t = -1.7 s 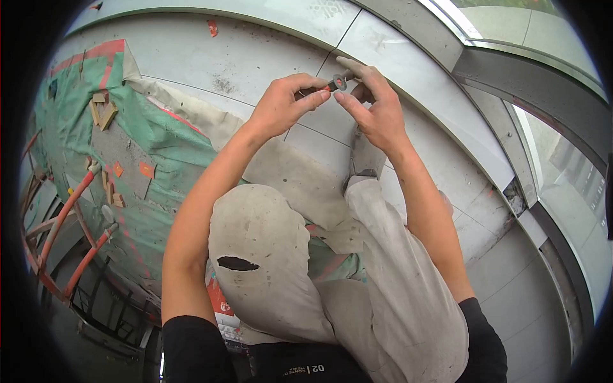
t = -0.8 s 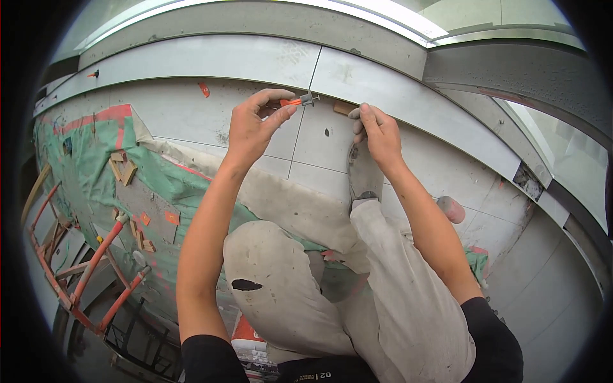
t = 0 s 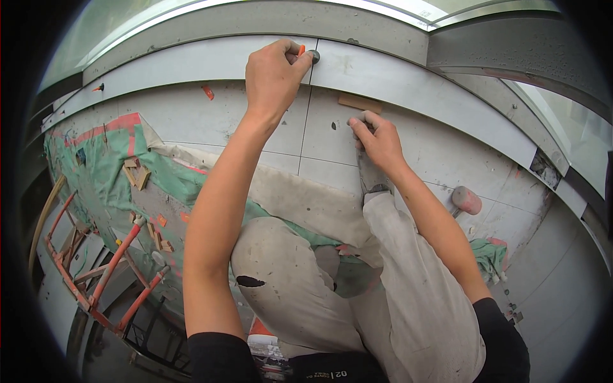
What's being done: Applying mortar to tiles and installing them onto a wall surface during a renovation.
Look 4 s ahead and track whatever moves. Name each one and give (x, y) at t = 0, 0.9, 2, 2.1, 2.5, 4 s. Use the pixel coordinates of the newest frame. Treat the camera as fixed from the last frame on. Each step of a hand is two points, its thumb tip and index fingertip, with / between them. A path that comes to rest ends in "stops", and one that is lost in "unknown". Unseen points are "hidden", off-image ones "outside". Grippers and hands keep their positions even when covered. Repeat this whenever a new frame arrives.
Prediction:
orange and black tile leveler: (308, 55) (315, 60) (324, 61) (324, 61) (321, 58) hidden
left hand: (312, 55)/(301, 57) (318, 58)/(310, 55) (309, 63)/(315, 60) stops
right hand: (352, 121)/(357, 132) (348, 121)/(352, 127) (321, 61)/(329, 54) (319, 59)/(328, 52) (321, 58)/(329, 51) (320, 62)/(322, 55)

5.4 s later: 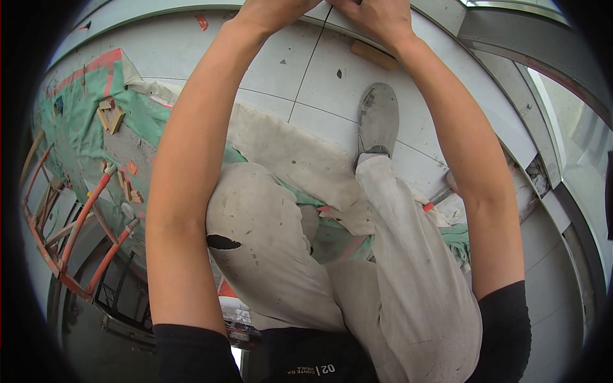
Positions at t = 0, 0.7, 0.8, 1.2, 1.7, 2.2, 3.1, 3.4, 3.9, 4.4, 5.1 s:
small dark gray shim: hidden hidden hidden (373, 6) (468, 92) (473, 100) hidden hidden hidden hidden hidden
left hand: outside outside outside (334, 4)/outside (339, 23)/outside (327, 20)/outside (330, 24)/outside (334, 20)/outside (342, 19)/outside (342, 30)/outside (346, 4)/outside
right hand: outside outside outside (355, 8)/(371, 8) (457, 79)/(459, 78) (465, 88)/(467, 86) (524, 156)/(526, 159) (525, 156)/(525, 162) (527, 155)/(526, 165) (529, 155)/(524, 167) (368, 19)/(381, 6)

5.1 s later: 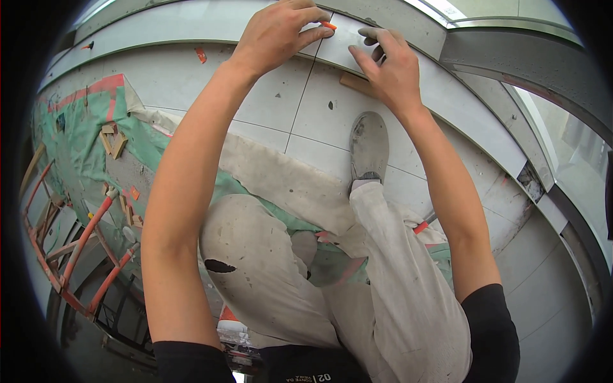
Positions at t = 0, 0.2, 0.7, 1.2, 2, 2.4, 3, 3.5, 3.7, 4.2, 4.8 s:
small dark gray shim: hidden hidden hidden hidden hidden hidden (355, 60) (353, 63) (393, 134) (435, 246) (421, 246)
left hand: (332, 38)/(325, 21) (329, 29)/(320, 22) (325, 25)/(316, 22) (326, 27)/(314, 24) (311, 13)/(313, 8) (309, 12)/(310, 5) (317, 17)/(319, 9) (317, 15)/(319, 7) (308, 17)/(316, 7) (328, 132)/(332, 127) (432, 132)/(434, 117)
right hand: (353, 51)/(365, 37) (327, 38)/(341, 27) (325, 31)/(341, 29) (325, 29)/(341, 30) (337, 64)/(352, 45) (336, 63)/(350, 46) (336, 64)/(350, 47) (336, 65)/(348, 48) (341, 76)/(353, 60) (433, 237)/(432, 240) (419, 243)/(420, 242)

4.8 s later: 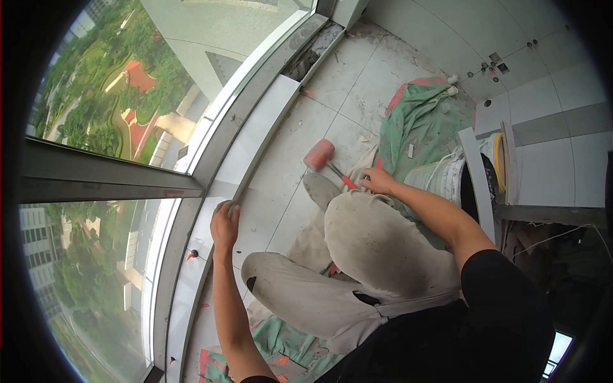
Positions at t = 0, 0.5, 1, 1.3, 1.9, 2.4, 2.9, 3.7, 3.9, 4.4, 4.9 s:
small dark gray shim: (365, 178) (342, 177) (352, 171) (397, 199) (379, 202) (416, 194) (460, 246) (433, 212) (424, 201) (393, 169) (376, 181)
left hand: (236, 206)/(232, 201) (243, 178)/(242, 164) (254, 226)/(250, 223) (296, 224)/(290, 228) (298, 226)/(291, 230) (313, 226)/(303, 227) (389, 248)/(373, 254) (368, 29)/(362, 29) outside outside outside
right hand: (359, 182)/(364, 178) (339, 181)/(342, 179) (345, 168)/(352, 175) (386, 194)/(397, 204) (371, 196)/(375, 205) (409, 187)/(416, 201) (456, 241)/(456, 246) (455, 199)/(452, 209) (436, 204)/(431, 220) (390, 156)/(381, 168) (373, 169)/(362, 179)

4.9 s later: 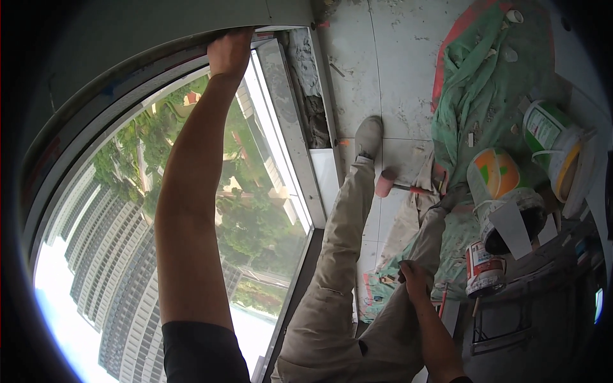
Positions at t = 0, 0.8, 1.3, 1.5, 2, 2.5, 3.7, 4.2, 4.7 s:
short white tile offcut: hidden (344, 96) (454, 182) (449, 144) outside outside outside stops
small dark gray shim: (402, 276) (399, 256) (444, 260) (430, 279) (391, 265) (390, 258) (388, 250) hidden hidden
left hand: (245, 32)/(247, 29) (314, 105)/(318, 99) (444, 187)/(446, 178) (435, 140)/(438, 126) outside outside (352, 15)/(344, 15) (483, 201)/(482, 196) (501, 238)/(527, 236)
right hand: (403, 264)/(400, 265) (399, 251)/(396, 252) (441, 262)/(437, 257) (428, 276)/(427, 273) (391, 262)/(387, 263) (389, 256)/(384, 256) (386, 250)/(381, 249) (439, 273)/(430, 277) (439, 286)/(429, 290)

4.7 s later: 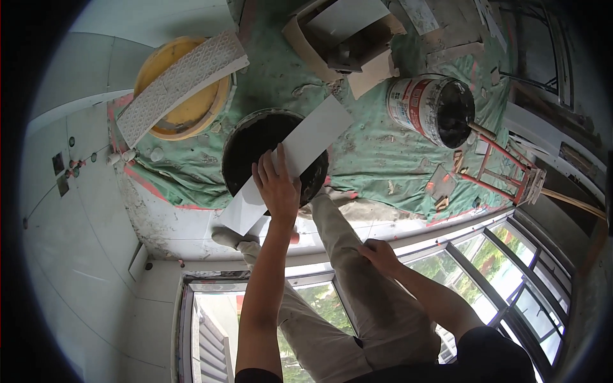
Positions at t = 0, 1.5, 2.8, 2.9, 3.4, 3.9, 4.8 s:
long white tile strip: (290, 161) (246, 296) (226, 278) (226, 277) stops
left hand: (297, 178)/(282, 143) (259, 299)/(238, 289) (223, 274)/(223, 282) (221, 273)/(222, 282) (218, 269)/(217, 279) (218, 267)/(215, 279) (218, 268)/(215, 284)
right hand: (360, 248)/(365, 255) (264, 283)/(268, 266) (308, 279)/(305, 273) (312, 278)/(311, 272) (301, 279)/(298, 272) (297, 284)/(294, 277) (296, 289)/(292, 282)

